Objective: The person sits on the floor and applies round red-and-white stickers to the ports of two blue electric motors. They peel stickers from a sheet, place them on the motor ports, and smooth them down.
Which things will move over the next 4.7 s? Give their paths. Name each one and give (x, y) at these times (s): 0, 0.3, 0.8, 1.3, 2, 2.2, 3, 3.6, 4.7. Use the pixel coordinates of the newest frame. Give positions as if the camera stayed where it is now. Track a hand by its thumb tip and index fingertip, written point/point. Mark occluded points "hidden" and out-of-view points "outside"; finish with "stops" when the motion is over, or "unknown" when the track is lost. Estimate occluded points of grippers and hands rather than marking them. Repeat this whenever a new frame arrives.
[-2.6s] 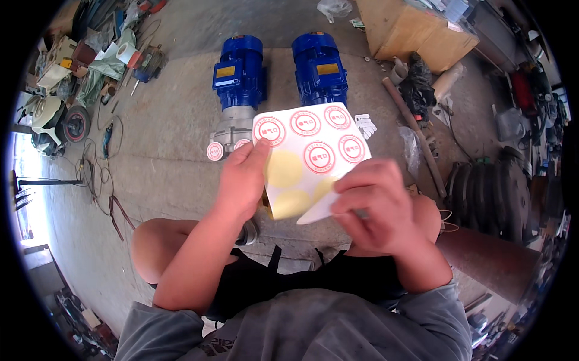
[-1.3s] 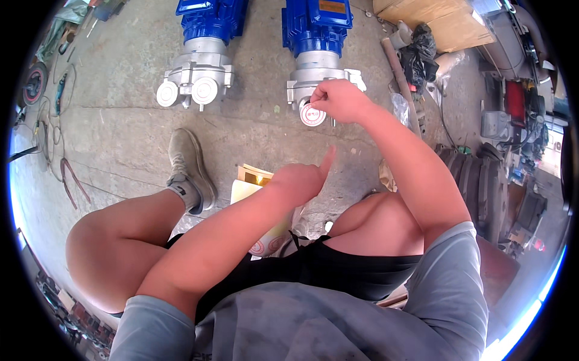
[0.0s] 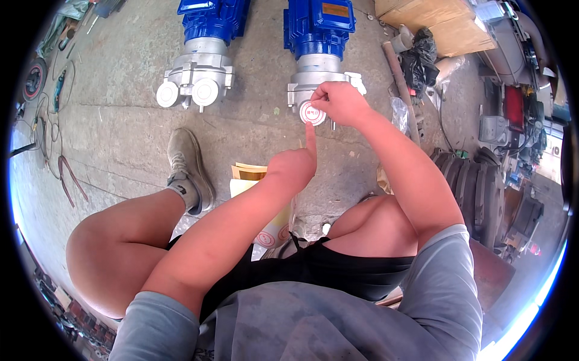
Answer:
white sheet of round stickers: (264, 215) (264, 214) (257, 208) (257, 206) (274, 208) (271, 207) (244, 192) (240, 185) (282, 213)
gold sheet of arrow stickers: (250, 171) (249, 171) (248, 167) (247, 167) (245, 164) (241, 159) (248, 169) (242, 161) hidden
left hand: (299, 170)/(303, 127) (298, 169)/(304, 127) (300, 165)/(303, 126) (299, 165)/(304, 127) (304, 158)/(300, 111) (300, 153)/(300, 105) (297, 169)/(307, 127) (291, 157)/(296, 115) (308, 180)/(309, 127)
right hand: (315, 105)/(318, 104) (317, 105)/(319, 102) (317, 105)/(320, 101) (316, 105)/(320, 101) (312, 101)/(317, 99) (316, 100)/(322, 99) (320, 118)/(336, 117) (317, 121)/(335, 121) (339, 108)/(351, 108)

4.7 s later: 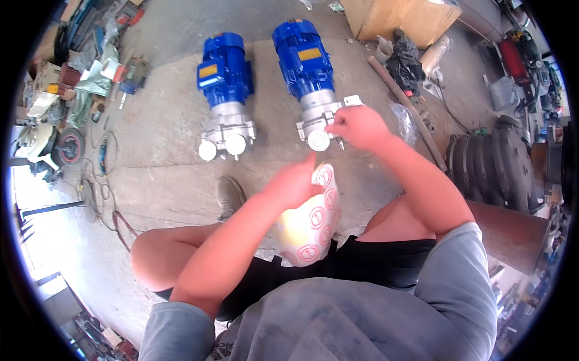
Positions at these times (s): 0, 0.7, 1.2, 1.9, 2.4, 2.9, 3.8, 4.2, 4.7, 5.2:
round red-and-white sticker: hidden hidden (303, 137) (320, 173) (325, 170) (328, 168) (317, 170) (302, 166) (406, 82) (353, 142)
white sheet of round stickers: (306, 219) (268, 132) (280, 125) (293, 164) (300, 155) (302, 157) (293, 157) (285, 158) (299, 166) (330, 204)
gold sheet of arrow stickers: hidden (215, 63) (252, 54) (260, 99) (271, 91) (276, 89) (271, 93) (261, 95) (289, 113) (314, 183)
left hand: (320, 190)/(312, 151) (229, 106)/(232, 93) (262, 146)/(270, 117) (282, 188)/(296, 146) (277, 165)/(294, 138) (287, 162)/(304, 136) (270, 163)/(289, 140) (256, 146)/(276, 138) (273, 164)/(274, 163) (353, 189)/(358, 172)
right hand: (329, 131)/(341, 128) (315, 124)/(336, 88) (309, 143)/(311, 112) (328, 167)/(327, 149) (332, 161)/(333, 150) (335, 158)/(337, 143) (325, 160)/(332, 159) (319, 166)/(326, 158) (419, 78)/(414, 85) (357, 135)/(361, 135)

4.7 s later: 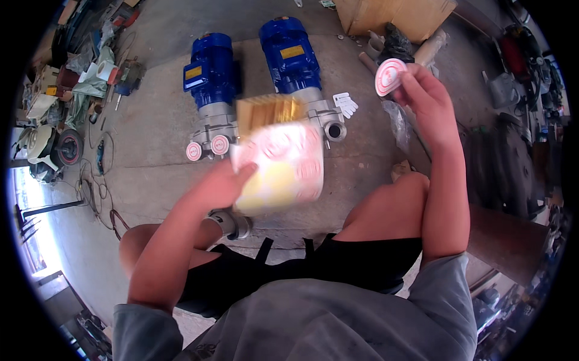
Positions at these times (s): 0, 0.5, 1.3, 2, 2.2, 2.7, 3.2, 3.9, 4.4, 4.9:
round red-and-white sticker: (390, 78) (339, 141) (338, 133) stops
white sheet of round stickers: (279, 167) (316, 205) (304, 191) (305, 190) (306, 191) (305, 191) (304, 190) (301, 194) (305, 204) (302, 205)
gold sheet of arrow stickers: (269, 113) (300, 183) (297, 173) (297, 172) (297, 173) (297, 173) (297, 173) (299, 179) (300, 188) (297, 190)
left hand: (252, 165)/(255, 164) (340, 190)/(347, 172) (337, 176)/(339, 144) (339, 173)/(338, 143) (339, 174)/(338, 143) (340, 173)/(338, 143) (339, 173)/(338, 143) (344, 177)/(338, 153) (353, 192)/(343, 175) (339, 194)/(340, 173)
right hand: (404, 73)/(398, 81) (345, 134)/(350, 134) (343, 126)/(348, 124) (342, 123)/(347, 121) (341, 124)/(346, 121) (340, 125)/(345, 121) (334, 123)/(339, 122) (347, 136)/(347, 123) (340, 142)/(348, 124) (333, 130)/(344, 123)

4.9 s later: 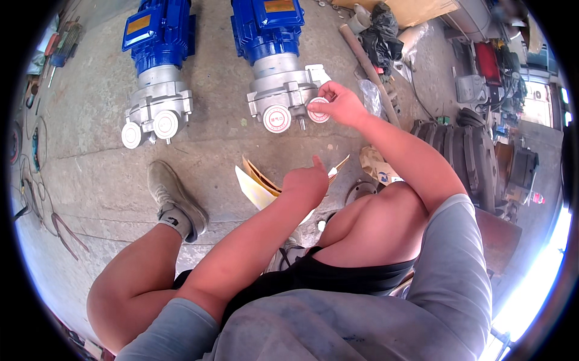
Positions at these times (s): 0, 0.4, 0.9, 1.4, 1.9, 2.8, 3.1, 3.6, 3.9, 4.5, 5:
white sheet of round stickers: (270, 197) (270, 196) (274, 195) (304, 218) (57, 155) (164, 88) (122, 37) hidden hidden hidden hidden
gold sheet of arrow stickers: (262, 179) (266, 178) (268, 176) (346, 189) hidden (193, 4) (293, 126) hidden hidden hidden hidden
left hand: (314, 183)/(313, 157) (316, 182)/(314, 160) (317, 184)/(317, 160) (296, 203)/(317, 165) unknown
right hand: (309, 107)/(321, 100) (310, 100)/(322, 100) (321, 96)/(322, 98) (323, 118)/(321, 99) (307, 120)/(318, 101) (352, 133)/(345, 116) (344, 253)/(315, 231) outside unknown

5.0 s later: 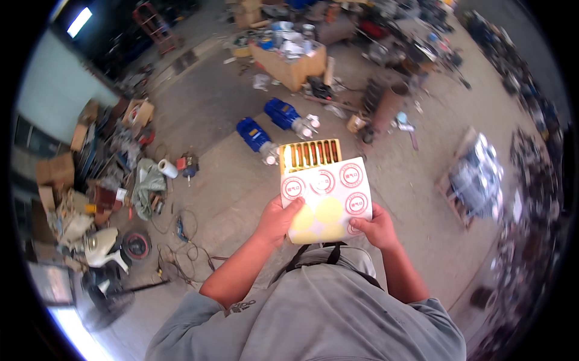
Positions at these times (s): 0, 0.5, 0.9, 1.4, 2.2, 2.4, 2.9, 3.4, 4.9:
white sheet of round stickers: (326, 202) (397, 291) (435, 326) (402, 313) (296, 241) (302, 251) hidden hidden hidden
gold sheet of arrow stickers: (310, 158) (358, 265) (422, 322) (376, 318) (283, 226) (290, 240) hidden hidden (269, 219)
tan and gold backing sheet: hidden hidden (428, 297) (427, 180) (427, 180) (427, 180) (427, 180) (428, 180) (270, 184)
left hand: (301, 200)/(307, 194) (345, 272)/(353, 264) (428, 314)/(435, 309) (379, 301)/(380, 297) (272, 231)/(269, 227) (284, 244)/(280, 240) (381, 222)/(375, 223) (412, 233)/(405, 234) (279, 222)/(270, 216)
right hand: (351, 221)/(350, 206) (409, 309)/(415, 297) (437, 337)/(442, 332) (401, 314)/(398, 307) (421, 221)/(424, 223) (428, 211)/(430, 215) (419, 197)/(418, 201) (431, 194)/(427, 195) (260, 192)/(249, 199)

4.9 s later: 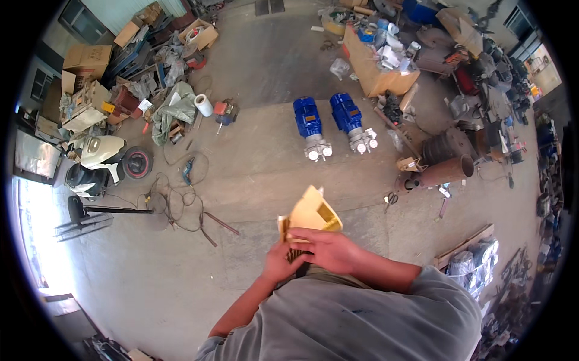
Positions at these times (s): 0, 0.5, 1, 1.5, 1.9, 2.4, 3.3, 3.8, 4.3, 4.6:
white sheet of round stickers: hidden (204, 104) (223, 39) outside outside outside outside outside outside outside
gold sheet of arrow stickers: (293, 245) (170, 110) hidden hidden hidden hidden outside outside outside outside
tan and gold backing sheet: (314, 217) (186, 112) (201, 38) outside outside outside outside outside outside outside
left hand: (302, 255)/(295, 243) (181, 131)/(183, 132) (192, 34)/(194, 36) outside outside outside outside outside outside outside
right hand: (307, 234)/(289, 232) (207, 117)/(200, 118) (301, 217)/(299, 220) (306, 31)/(306, 34) (316, 15)/(318, 20) outside outside outside outside outside

